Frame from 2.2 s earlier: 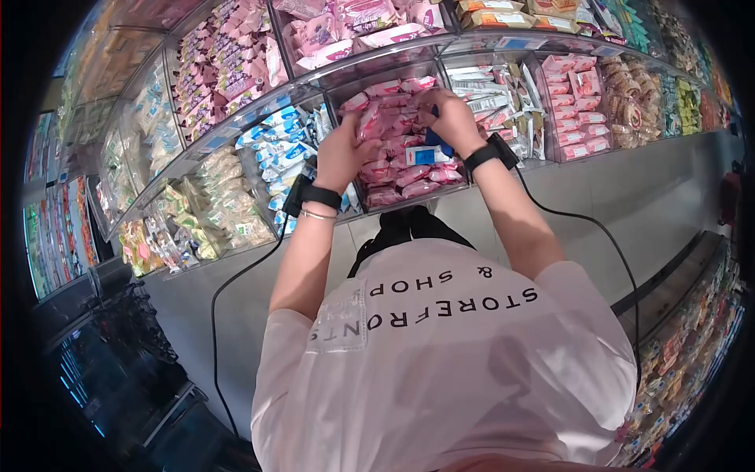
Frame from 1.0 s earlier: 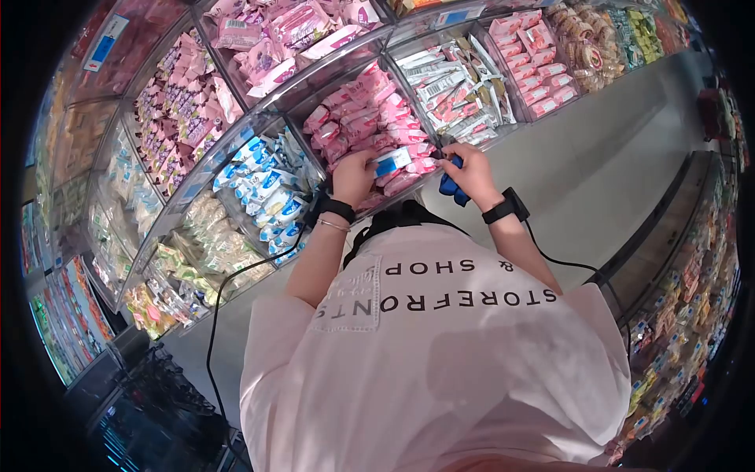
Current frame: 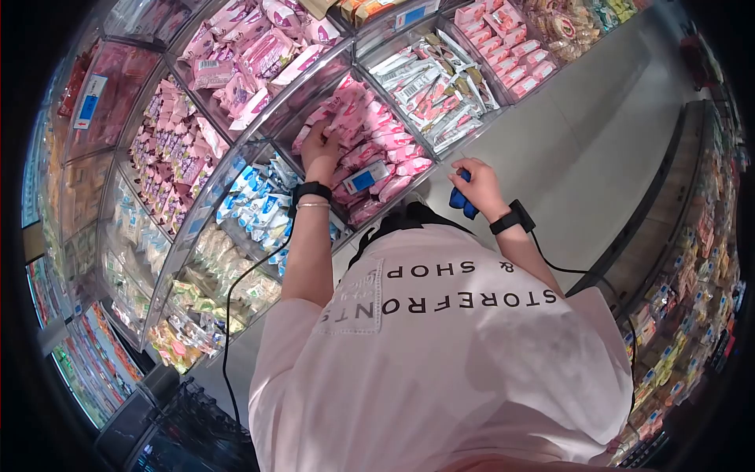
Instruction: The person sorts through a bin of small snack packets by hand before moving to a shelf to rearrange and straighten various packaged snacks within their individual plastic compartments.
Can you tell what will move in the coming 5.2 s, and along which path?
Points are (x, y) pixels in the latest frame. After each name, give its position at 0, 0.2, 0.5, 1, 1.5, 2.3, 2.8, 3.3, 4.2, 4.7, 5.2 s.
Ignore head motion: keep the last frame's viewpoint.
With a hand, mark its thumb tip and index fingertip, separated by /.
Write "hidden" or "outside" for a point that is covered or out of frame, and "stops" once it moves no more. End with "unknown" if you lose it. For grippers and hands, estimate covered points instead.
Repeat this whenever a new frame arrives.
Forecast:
blue cloth: (462, 198) (456, 197) (468, 196) hidden hidden (445, 82) (435, 74) (446, 52) outside outside outside
left hand: (342, 131)/(330, 125) (350, 113)/(333, 110) (363, 116)/(338, 105) (418, 97)/(413, 80) (407, 79)/(399, 68) (413, 89)/(410, 80) (410, 93)/(408, 86) (401, 80)/(397, 74) outside outside outside
right hand: (453, 178)/(455, 167) (446, 176)/(449, 165) (462, 175)/(464, 163) (447, 84)/(443, 79) (447, 80)/(443, 69) (418, 68)/(418, 67) (411, 59)/(407, 59) (415, 63)/(412, 59) outside outside outside

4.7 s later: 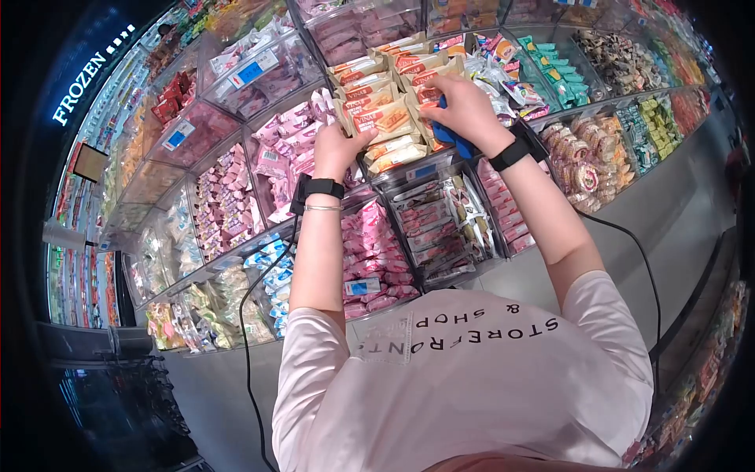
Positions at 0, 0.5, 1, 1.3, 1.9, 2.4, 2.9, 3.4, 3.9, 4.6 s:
blue cloth: (451, 133) (424, 125) (428, 137) (444, 137) (476, 138) (504, 139) (482, 158) (521, 213) (511, 287) (519, 295)
left hand: (378, 136)/(353, 126) (373, 124)/(344, 94) (336, 94)/(336, 89) (331, 80)/(330, 81) (368, 119)/(337, 95) (375, 131)/(355, 92) (380, 132)/(384, 90) (441, 236)/(444, 221) (484, 229)/(480, 218) (486, 228)/(473, 219)
right hand: (426, 112)/(432, 84) (395, 101)/(390, 86) (398, 120)/(378, 87) (393, 121)/(369, 91) (391, 111)/(376, 92) (487, 111)/(487, 85) (460, 130)/(463, 92) (517, 189)/(522, 170) (510, 268)/(514, 262) (517, 277)/(521, 271)

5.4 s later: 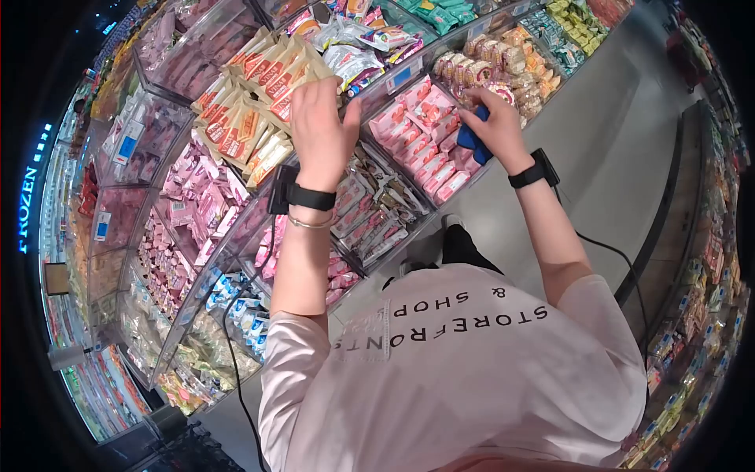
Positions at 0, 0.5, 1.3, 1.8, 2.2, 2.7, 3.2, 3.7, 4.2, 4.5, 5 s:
blue cloth: (474, 136) (470, 80) (460, 11) (427, 28) (406, 28) (417, 19) (429, 35) (409, 24) (390, 14) (377, 7) (386, 6)
pink, white and orange snack packet: hidden (385, 36) outside (381, 17) (374, 28) (382, 2) (371, 16) (363, 19) hidden hidden hidden
pink, white and orange snack packet: hidden hidden hidden hidden hidden (372, 44) (385, 32) (401, 24) (402, 18) (389, 12) (396, 18)
left hand: (356, 99)/(340, 83) (348, 36)/(359, 12) (362, 11)/(358, 13) (358, 1)/(335, 17) (363, 45)/(349, 33) (354, 73)/(350, 59) (376, 55)/(362, 49) (390, 41)/(378, 35) (396, 40)/(370, 14) (382, 35)/(361, 5) (395, 41)/(368, 11)
right hand: (463, 113)/(467, 95) (407, 47)/(400, 29) outside (396, 6)/(385, 6) (381, 9)/(379, 7) outside (398, 29)/(384, 19) (387, 24)/(374, 14) (361, 7)/outside outside outside

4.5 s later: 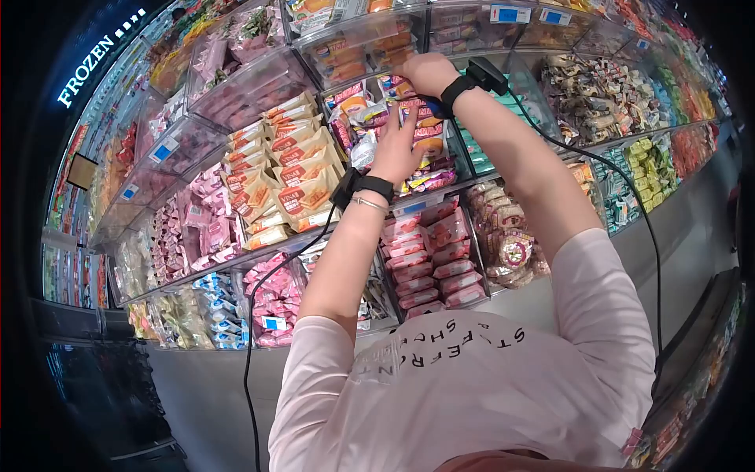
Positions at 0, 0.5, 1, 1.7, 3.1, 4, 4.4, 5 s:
blue cloth: (434, 106) (442, 111) (458, 134) (482, 171) (479, 205) (482, 222) stops
pink, white and orange snack packet: (429, 135) (433, 145) (439, 150) (439, 150) hidden hidden hidden hidden
pink, white and orange snack packet: hidden hidden hidden (363, 137) (358, 88) (354, 115) hidden hidden
left hand: (422, 147)/(413, 105) (431, 159)/(418, 114) (372, 124)/(370, 118) (430, 167)/(425, 149) (351, 91)/(347, 66) (370, 155)/(370, 139) (366, 134)/(376, 118) (359, 116)/(357, 110)
right hand: (411, 87)/(397, 72) (422, 88)/(409, 69) (450, 157)/(435, 147) (464, 139)/(447, 123) (459, 175)/(456, 158) (463, 189)/(462, 174) (471, 193)/(471, 176) (463, 196)/(463, 181)

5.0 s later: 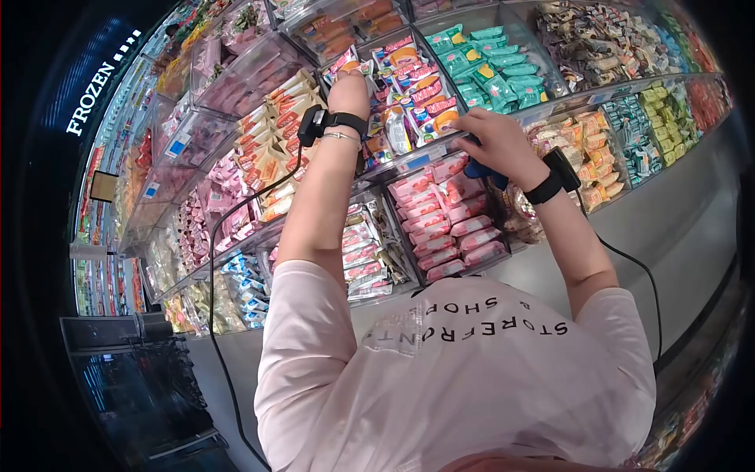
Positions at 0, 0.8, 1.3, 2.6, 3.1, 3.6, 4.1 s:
blue cloth: (484, 172) (485, 174) (433, 122) (439, 98) (520, 160) (516, 174) (549, 195)
pink, white and orange snack packet: hidden (389, 108) (374, 98) (355, 95) stops
left hand: (355, 84)/(353, 79) (399, 117)/(384, 99) (372, 120)/(361, 83) (373, 146)/(375, 147) (399, 130)/(391, 128) (386, 123)/(391, 115) (368, 112)/(367, 109)
right hand: (460, 142)/(458, 127) (460, 144)/(459, 130) (388, 104)/(381, 87) (401, 66)/(409, 44) (502, 123)/(510, 111) (501, 139)/(508, 128) (543, 161)/(549, 154)

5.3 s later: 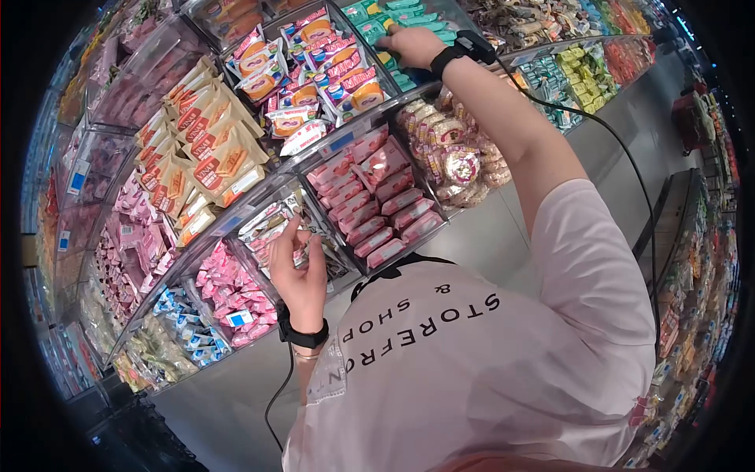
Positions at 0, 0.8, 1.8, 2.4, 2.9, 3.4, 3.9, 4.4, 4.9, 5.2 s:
blue cloth: (420, 76) (483, 210) hidden hidden hidden hidden (537, 179) (518, 176) (551, 168) (544, 156)
round rice cake in clear and purple wrapper: (461, 165) (459, 163) (451, 152) (453, 166) (449, 143) (450, 140) hidden hidden hidden hidden
round rice cake in clear and purple wrapper: hidden (494, 122) (494, 122) (494, 122) (494, 122) (494, 122) (494, 122) (494, 121) (515, 122) (507, 125)
left hand: (313, 240)/(297, 219) (465, 179)/(442, 172) (445, 154)/(430, 150) (443, 157)/(437, 159) (435, 147)/(430, 147) (445, 147)/(433, 128) (492, 135)/(484, 110) (498, 126)/(496, 110) (517, 139)/(522, 126) (520, 135)/(513, 104)
right hand: (400, 57)/(387, 51) (473, 174)/(472, 175) (496, 186)/(494, 172) (476, 155)/(473, 146) (471, 157)/(465, 150) (466, 158)/(464, 153) (529, 156)/(531, 145) (506, 152)/(505, 138) (542, 129)/(532, 141) (525, 134)/(530, 130)

